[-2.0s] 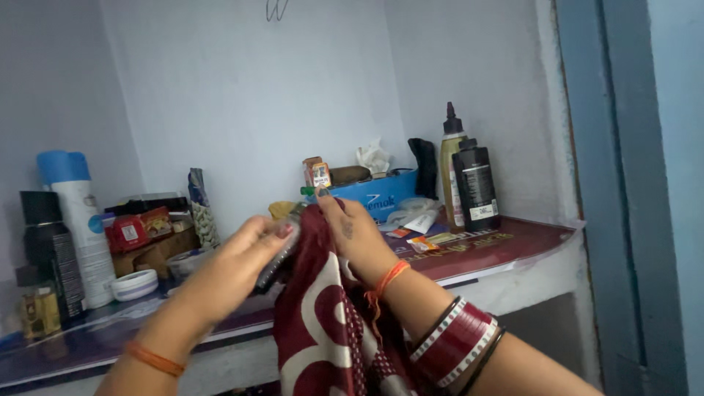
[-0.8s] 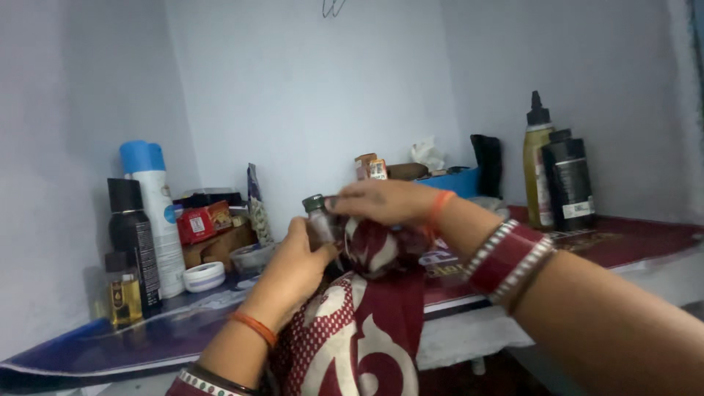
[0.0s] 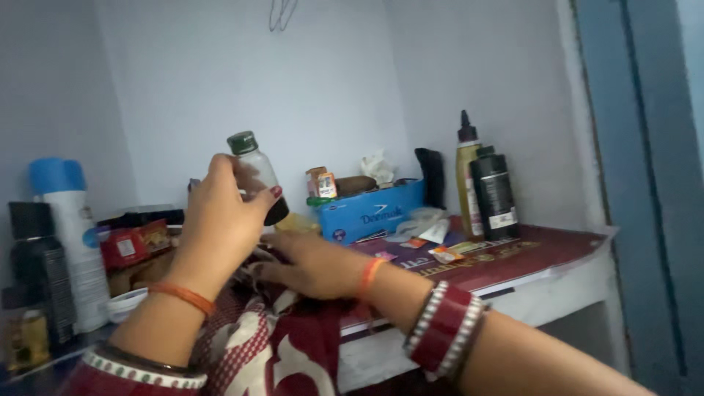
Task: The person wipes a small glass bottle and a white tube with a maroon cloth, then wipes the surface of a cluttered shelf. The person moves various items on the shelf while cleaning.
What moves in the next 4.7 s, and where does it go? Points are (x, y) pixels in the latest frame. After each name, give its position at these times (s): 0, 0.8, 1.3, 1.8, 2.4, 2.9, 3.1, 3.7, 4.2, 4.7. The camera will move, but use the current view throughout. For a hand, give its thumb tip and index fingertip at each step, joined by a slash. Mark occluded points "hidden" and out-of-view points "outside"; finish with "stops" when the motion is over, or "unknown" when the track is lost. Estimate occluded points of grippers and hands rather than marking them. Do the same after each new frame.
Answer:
small glass bottle with green cap: (259, 179) (437, 190) (449, 200) (454, 204) (458, 210) stops
maroon patterned cloth: (275, 335) (235, 272) (235, 272) (235, 272) (235, 272) (235, 272) (235, 272) (235, 272) (267, 370) (272, 368)
white tube: (436, 230) (436, 230) (436, 230) (436, 230) (437, 232) (441, 219) (421, 177) (353, 223) (270, 280) (264, 292)
left hand: (274, 190)/(245, 177) (438, 191)/(431, 191) (455, 205)/(449, 210) (455, 218)/(456, 215) (439, 228)/(419, 225) (431, 229)/(422, 220) (417, 183)/(402, 180) (249, 245)/(240, 243) (264, 290)/(276, 271) (253, 305)/(274, 285)
right hand: (262, 273)/(262, 247) (493, 180)/(504, 131) (491, 202)/(490, 156) (488, 206)/(483, 163) (489, 206)/(485, 169) (491, 201)/(489, 169) (492, 199)/(491, 170) (396, 219)/(393, 180) (295, 288)/(286, 263) (301, 294)/(288, 245)

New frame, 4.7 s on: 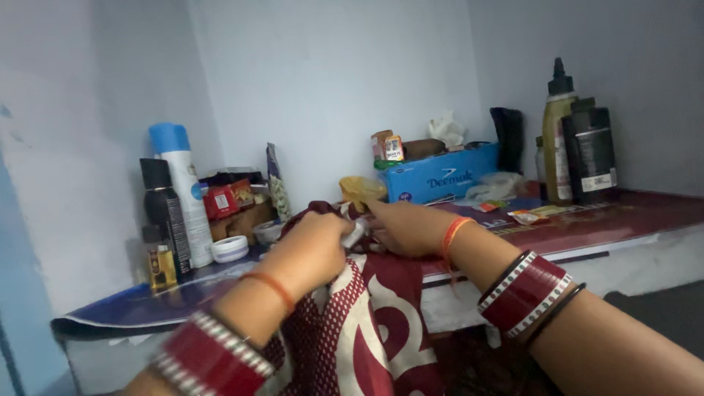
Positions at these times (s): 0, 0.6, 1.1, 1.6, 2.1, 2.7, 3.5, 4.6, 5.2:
maroon patterned cloth: (352, 308) (343, 304) (356, 310) (347, 311) (347, 309) (348, 307) (360, 300) (369, 301) (363, 314)
white tube: (354, 233) (342, 252) (353, 222) (347, 233) (344, 229) (343, 214) (354, 224) (357, 215) (347, 216)
left hand: (337, 251)/(354, 235) (327, 265)/(345, 251) (347, 236)/(352, 214) (332, 247)/(339, 232) (330, 242)/(340, 231) (328, 217)/(331, 216) (367, 232)/(373, 224) (359, 228)/(357, 191) (355, 235)/(335, 219)
right hand: (378, 246)/(364, 201) (384, 240)/(372, 205) (382, 240)/(371, 208) (382, 238)/(372, 222) (384, 239)/(368, 221) (380, 240)/(372, 223) (356, 196)/(357, 178) (382, 184)/(376, 199) (374, 207)/(358, 180)

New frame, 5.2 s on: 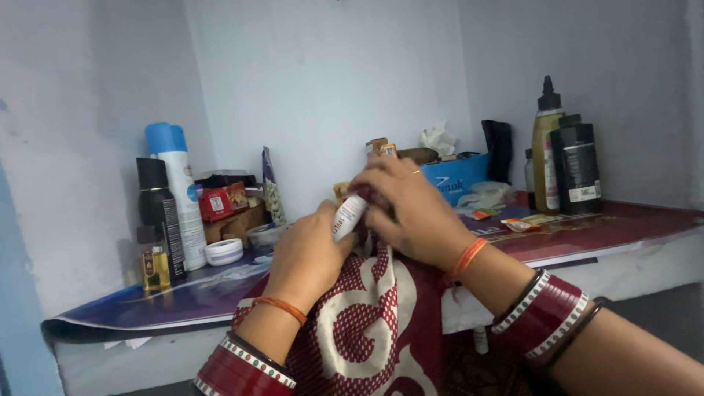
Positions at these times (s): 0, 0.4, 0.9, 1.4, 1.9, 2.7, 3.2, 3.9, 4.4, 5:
white tube: (349, 217) (339, 217) (342, 200) (342, 223) (337, 231) (343, 222) (353, 216) (345, 228) (352, 222) (330, 210)
left hand: (353, 236)/(334, 221) (347, 236)/(329, 225) (349, 234)/(334, 219) (352, 239)/(339, 222) (351, 240)/(337, 225) (352, 237)/(344, 218) (359, 237)/(342, 222) (351, 235)/(345, 219) (353, 236)/(342, 224) (336, 222)/(326, 205)
right hand: (374, 209)/(360, 182) (368, 206)/(356, 182) (352, 230)/(342, 220) (356, 218)/(350, 206) (351, 227)/(344, 216) (353, 198)/(349, 192) (375, 188)/(361, 190) (344, 217)/(335, 198) (373, 189)/(380, 198) (379, 202)/(372, 179)

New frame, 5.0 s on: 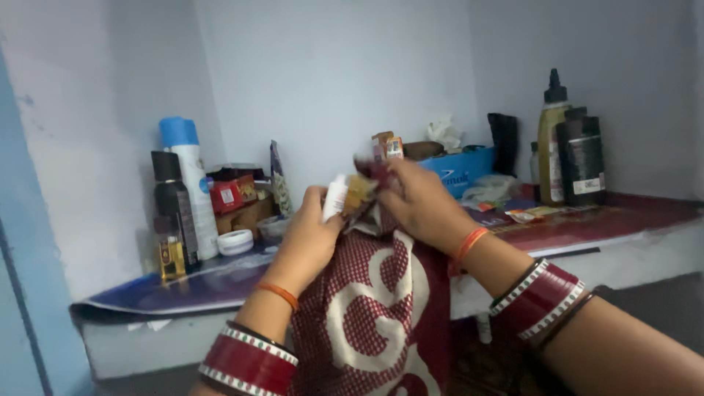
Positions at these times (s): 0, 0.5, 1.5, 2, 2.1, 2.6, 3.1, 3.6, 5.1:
maroon patterned cloth: (368, 297) (369, 302) (367, 297) (367, 294) (365, 297) (357, 297) (358, 290) (386, 288) (385, 297)
white tube: (334, 200) (335, 221) (338, 216) (351, 208) (350, 204) (322, 196) (312, 201) (340, 163) (313, 174)
left hand: (340, 212)/(330, 196) (351, 222)/(351, 215) (351, 221)/(354, 208) (359, 217)/(359, 211) (357, 215)/(358, 209) (333, 201)/(324, 194) (319, 190)/(313, 183) (348, 168)/(347, 154) (326, 167)/(305, 158)
right hand: (381, 191)/(374, 170) (374, 206)/(362, 188) (373, 210)/(344, 196) (382, 193)/(370, 185) (378, 191)/(375, 188) (370, 190)/(376, 178) (377, 198)/(361, 176) (366, 194)/(367, 137) (366, 201)/(362, 194)

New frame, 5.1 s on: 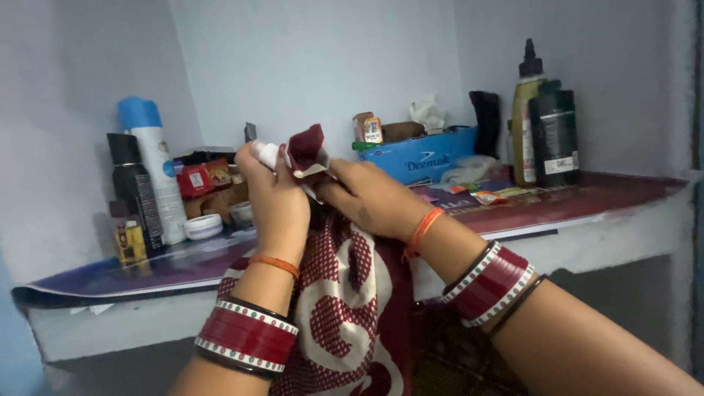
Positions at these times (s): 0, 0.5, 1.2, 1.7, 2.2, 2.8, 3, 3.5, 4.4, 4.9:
maroon patterned cloth: (341, 286) (338, 300) (350, 289) (352, 277) (361, 253) (339, 241) (350, 243) (338, 228) (338, 262) (336, 261)
white tube: (269, 156) (271, 158) (313, 161) (346, 162) (353, 145) (319, 122) (328, 130) (341, 129) (347, 120) (352, 122)
left hand: (283, 148)/(262, 139) (301, 152)/(273, 148) (348, 192)/(353, 161) (361, 178)/(355, 165) (351, 172)/(353, 159) (318, 139)/(313, 137) (333, 138)/(328, 133) (270, 102)/(299, 95) (338, 139)/(348, 122) (342, 131)/(357, 146)
right hand: (321, 185)/(320, 177) (328, 179)/(320, 172) (368, 138)/(361, 138) (402, 124)/(389, 134) (400, 128)/(400, 132) (321, 127)/(326, 114) (322, 115)/(330, 117) (355, 102)/(362, 120) (343, 113)/(345, 107) (345, 117)/(345, 118)

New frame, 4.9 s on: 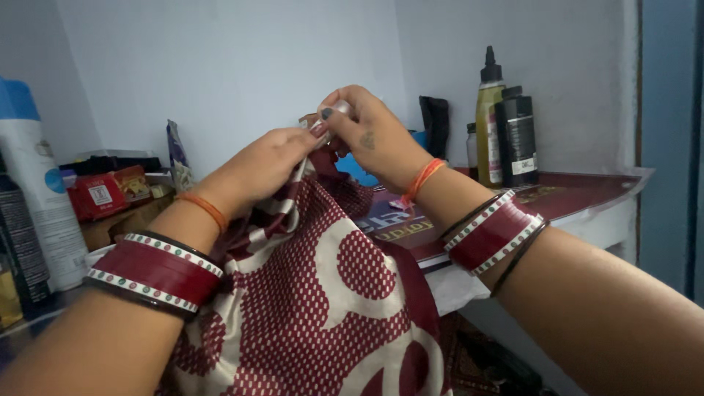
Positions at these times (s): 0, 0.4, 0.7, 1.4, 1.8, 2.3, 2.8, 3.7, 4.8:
maroon patterned cloth: (308, 286) (321, 301) (312, 309) (216, 226) stops
white tube: (330, 119) (341, 138) (389, 126) (437, 98) (449, 90) (510, 50) (481, 121) (495, 135) (501, 135)
left hand: (320, 130)/(333, 149) (327, 177)/(304, 144) (320, 236)/(334, 215) (259, 206)/(260, 175) (418, 127)/(417, 117) (456, 78)/(451, 83) (438, 134)/(427, 138) (455, 166)/(444, 162) (447, 182)/(444, 183)
right hand: (325, 113)/(322, 114) (367, 108)/(363, 124) (406, 99)/(401, 105) (450, 84)/(442, 92) (469, 93)/(450, 108) (505, 101)/(491, 110) (540, 136)/(536, 126) (543, 140)/(541, 135) (550, 139)/(545, 137)

